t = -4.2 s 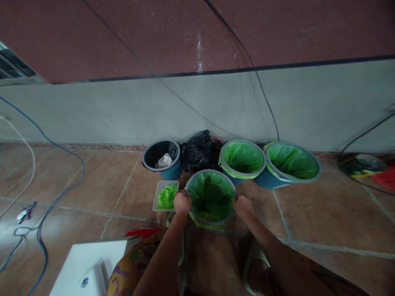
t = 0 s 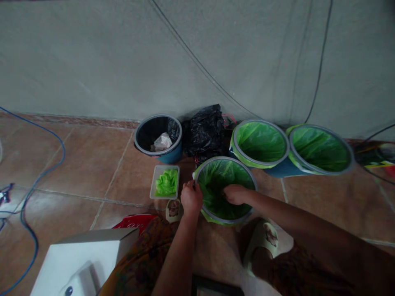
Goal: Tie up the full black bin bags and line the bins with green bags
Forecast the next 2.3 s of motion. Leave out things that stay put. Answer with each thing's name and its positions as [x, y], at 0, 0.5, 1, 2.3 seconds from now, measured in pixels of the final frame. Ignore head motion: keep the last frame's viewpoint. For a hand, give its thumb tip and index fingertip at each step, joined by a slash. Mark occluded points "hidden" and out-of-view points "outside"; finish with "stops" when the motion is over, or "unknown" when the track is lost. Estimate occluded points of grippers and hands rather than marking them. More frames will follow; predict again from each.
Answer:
left hand: [196, 185]/[195, 182] [197, 185]/[196, 182] [197, 185]/[196, 181] [192, 196]/[188, 188]

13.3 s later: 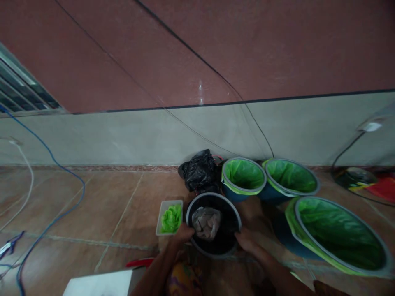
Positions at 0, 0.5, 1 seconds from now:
right hand: [236, 232]/[232, 234] [236, 233]/[234, 231] [244, 223]/[246, 225]

